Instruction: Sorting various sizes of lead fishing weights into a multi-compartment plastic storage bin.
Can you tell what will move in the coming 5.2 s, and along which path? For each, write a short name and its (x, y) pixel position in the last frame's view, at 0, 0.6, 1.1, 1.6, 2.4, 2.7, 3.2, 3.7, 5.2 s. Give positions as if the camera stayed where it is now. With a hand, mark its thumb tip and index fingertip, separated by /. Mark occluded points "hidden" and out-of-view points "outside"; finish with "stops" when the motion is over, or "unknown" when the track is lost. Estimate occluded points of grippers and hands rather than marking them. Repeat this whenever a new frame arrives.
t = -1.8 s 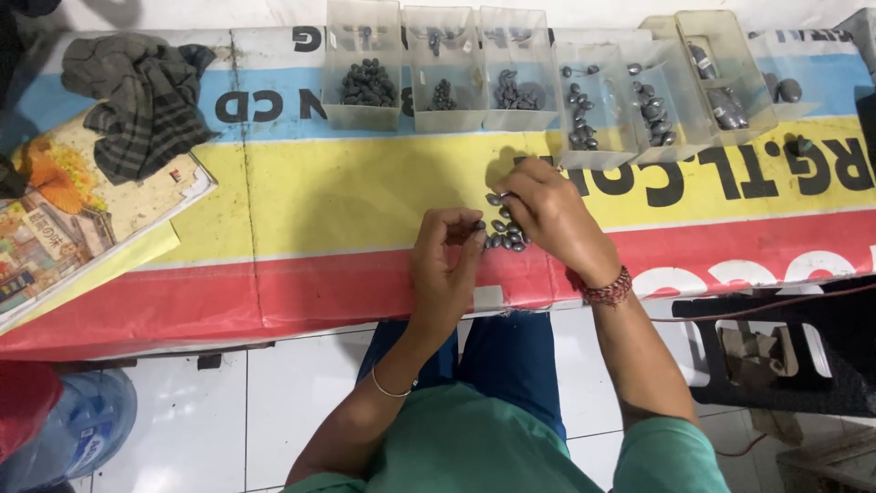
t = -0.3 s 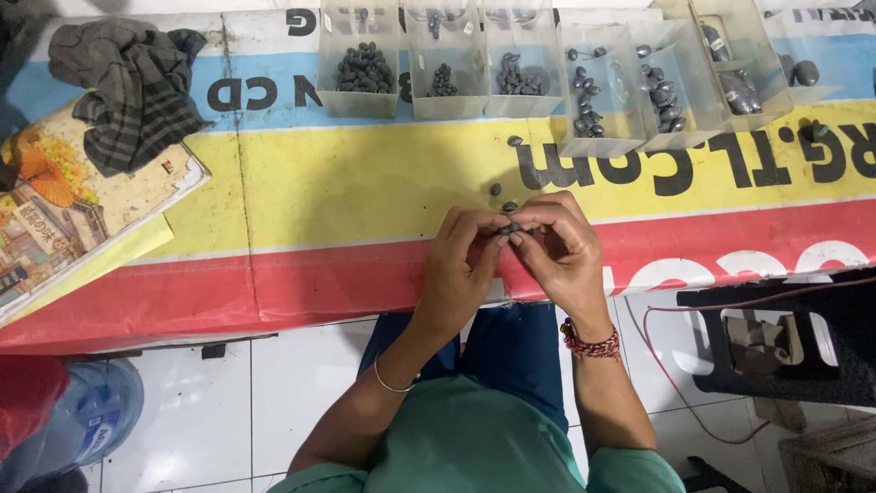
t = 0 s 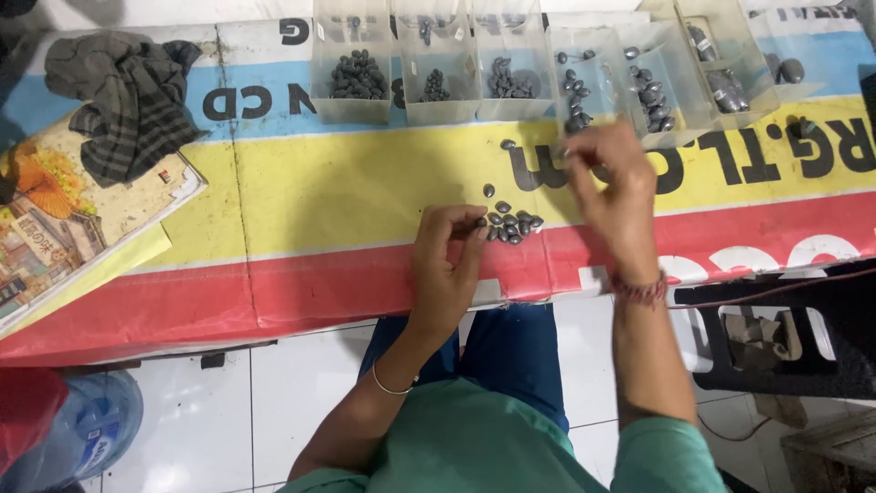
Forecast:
oval lead weight: (508, 144) (503, 179) (499, 210) (501, 225) hidden hidden hidden hidden hidden
oval lead weight: (489, 190) (489, 190) (489, 190) (489, 190) (489, 190) (489, 190) (486, 194) (497, 224) hidden
right hand: (567, 155)/(561, 146) (506, 152)/(506, 153) (501, 222)/(504, 204) (502, 234)/(507, 214) (560, 174)/(559, 173) (600, 127)/(595, 115) (488, 196)/(481, 186) (499, 232)/(500, 214) (506, 205)/(497, 202)

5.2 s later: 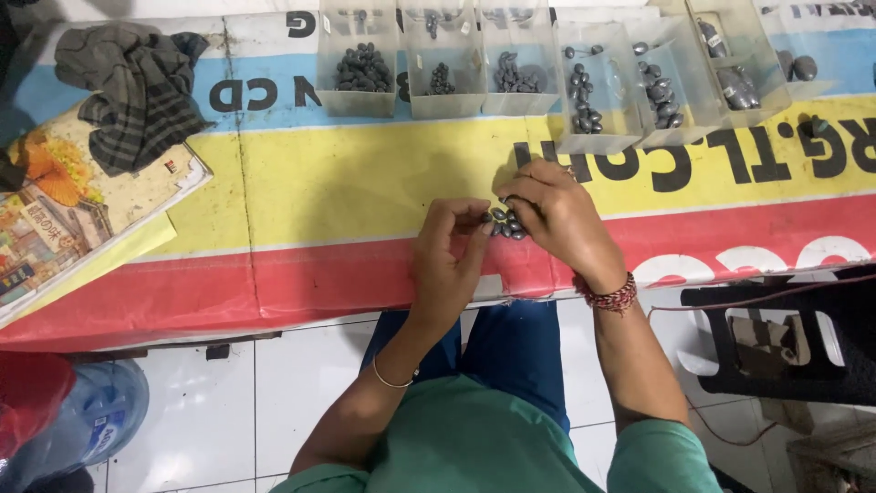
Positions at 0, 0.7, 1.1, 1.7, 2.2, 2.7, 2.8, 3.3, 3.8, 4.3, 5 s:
oval lead weight: (487, 218) (495, 221) (497, 221) (497, 226) (469, 215) (479, 217) (481, 216) (472, 215) (480, 217) stops
oval lead weight: (504, 200) (504, 220) (507, 222) (507, 225) (543, 194) hidden hidden hidden hidden hidden hidden
right hand: (510, 198)/(501, 195) (509, 226)/(508, 208) (510, 232)/(514, 215) (509, 233)/(517, 216) (540, 196)/(546, 181) (517, 193)/(512, 191) (496, 216)/(492, 208) (504, 228)/(498, 223) (445, 431)/(407, 424) (458, 435)/(421, 414) (504, 214)/(502, 202)

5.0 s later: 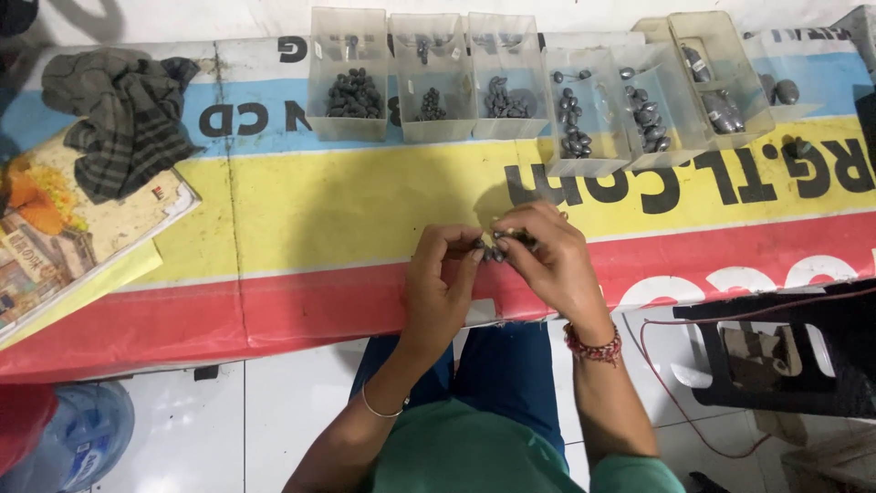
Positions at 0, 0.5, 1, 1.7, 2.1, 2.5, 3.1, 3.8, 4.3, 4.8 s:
oval lead weight: (479, 245) (491, 248) (493, 248) (499, 257) (496, 259) (472, 241) (464, 240) (498, 258) stops
oval lead weight: (497, 236) (501, 245) (508, 243) (509, 251) (506, 255) (596, 171) hidden hidden hidden hidden
left hand: (477, 248)/(479, 233) (489, 255)/(488, 234) (492, 256)/(490, 235) (496, 264)/(498, 243) (498, 265)/(497, 246) (472, 247)/(472, 231) (462, 245)/(461, 231) (498, 265)/(499, 248) stops
right hand: (497, 240)/(494, 228) (496, 253)/(500, 240) (508, 250)/(512, 231) (508, 259)/(511, 237) (504, 264)/(511, 243) (593, 173)/(600, 173) (471, 266)/(467, 260) (512, 263)/(517, 245) stops

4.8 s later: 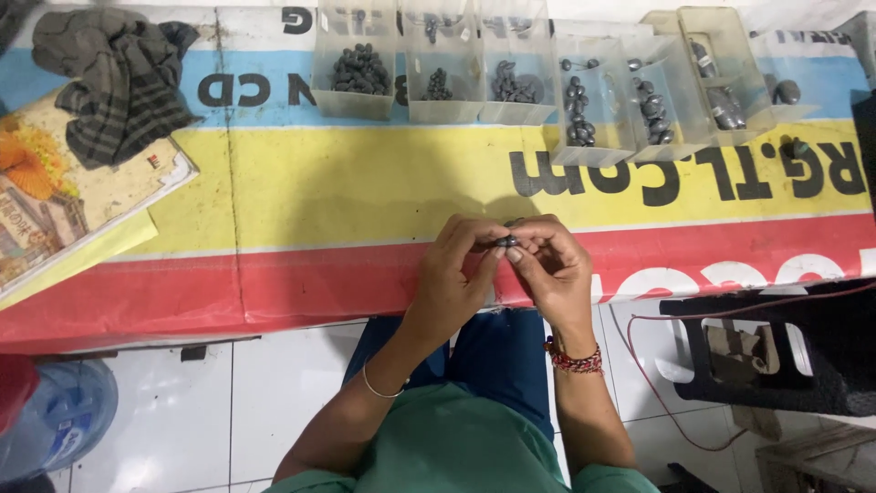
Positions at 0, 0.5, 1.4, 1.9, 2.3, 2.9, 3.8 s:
oval lead weight: (501, 242) (481, 223) (496, 235) (499, 237) (499, 237) (487, 227) (503, 237)
oval lead weight: (511, 241) (594, 143) hidden hidden hidden hidden hidden
left hand: (501, 249)/(505, 228) (482, 228)/(482, 210) (496, 241)/(496, 224) (498, 246)/(498, 224) (499, 245)/(501, 226) (485, 231)/(488, 215) (499, 244)/(504, 225)
right hand: (510, 249)/(515, 231) (593, 144)/(597, 128) (500, 242)/(510, 225) (503, 246)/(514, 231) (504, 246)/(514, 232) (564, 169)/(566, 162) (511, 241)/(523, 220)

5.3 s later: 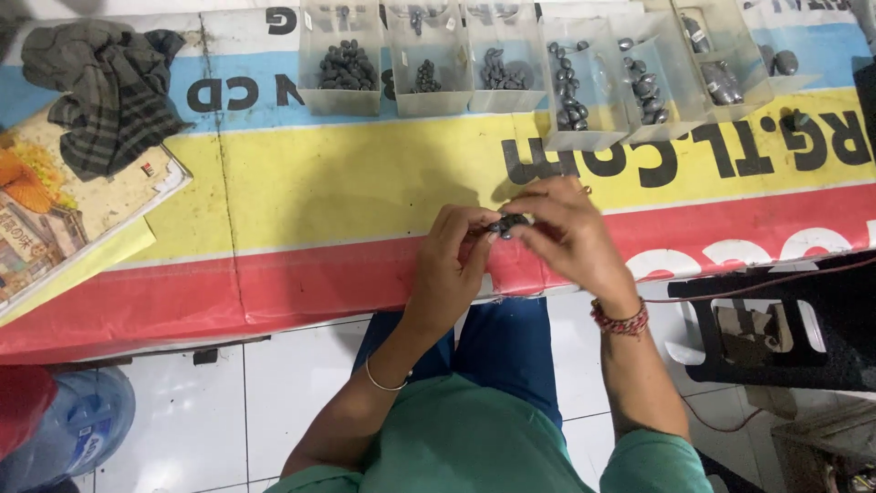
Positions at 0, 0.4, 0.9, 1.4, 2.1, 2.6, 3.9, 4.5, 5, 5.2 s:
oval lead weight: hidden hidden hidden hidden hidden (510, 228) (554, 217) (543, 216) (538, 220) (534, 214)
left hand: (491, 234)/(496, 217) (489, 236)/(494, 218) (493, 240)/(500, 219) (497, 236)/(503, 218) (520, 185)/(525, 174) (494, 239)/(505, 218) (521, 190)/(521, 187) (510, 205)/(507, 201) (527, 195)/(538, 190) (528, 191)/(541, 182)
right hand: (510, 228)/(501, 211) (497, 227)/(495, 215) (501, 238)/(511, 220) (504, 236)/(511, 220) (548, 188)/(544, 190) (513, 230)/(508, 222) (554, 223)/(560, 207) (536, 225)/(547, 205) (535, 226)/(546, 211) (539, 220)/(554, 208)

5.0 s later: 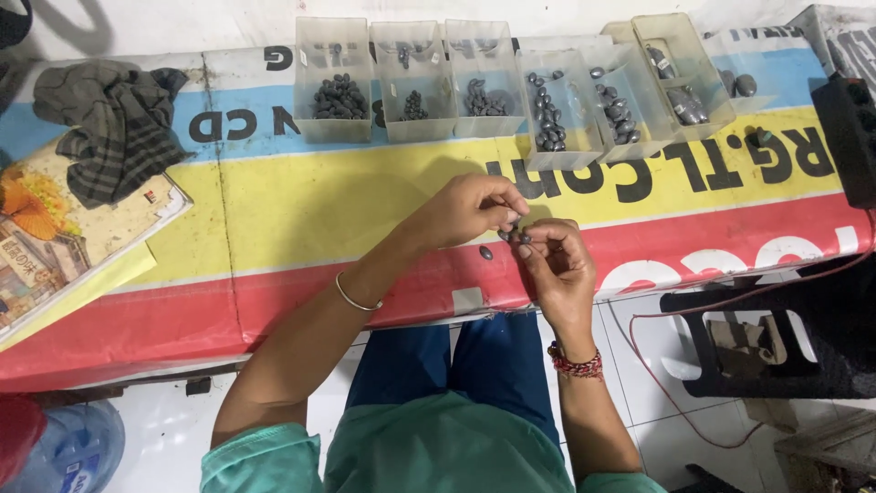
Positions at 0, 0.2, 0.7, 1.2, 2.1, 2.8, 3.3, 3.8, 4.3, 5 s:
oval lead weight: (516, 219) (518, 212) (510, 196) (506, 198) hidden hidden hidden hidden hidden hidden
oval lead weight: hidden hidden (509, 222) (516, 222) (526, 224) (534, 220) (530, 225) (528, 226) (527, 225) (538, 226)
left hand: (513, 215)/(524, 210) (513, 211)/(525, 203) (504, 199)/(520, 183) (502, 201)/(516, 184) (554, 115)/(563, 112) (501, 225)/(502, 219) (516, 225)/(522, 213) (517, 222)/(525, 210) (545, 140)/(548, 128) (471, 158)/(473, 156)
right hand: (522, 244)/(531, 229) (525, 238)/(538, 227) (550, 171)/(547, 160) (511, 228)/(510, 214) (526, 228)/(529, 215) (532, 227)/(542, 211) (522, 229)/(539, 211) (519, 232)/(537, 217) (522, 233)/(533, 217) (532, 232)/(541, 219)

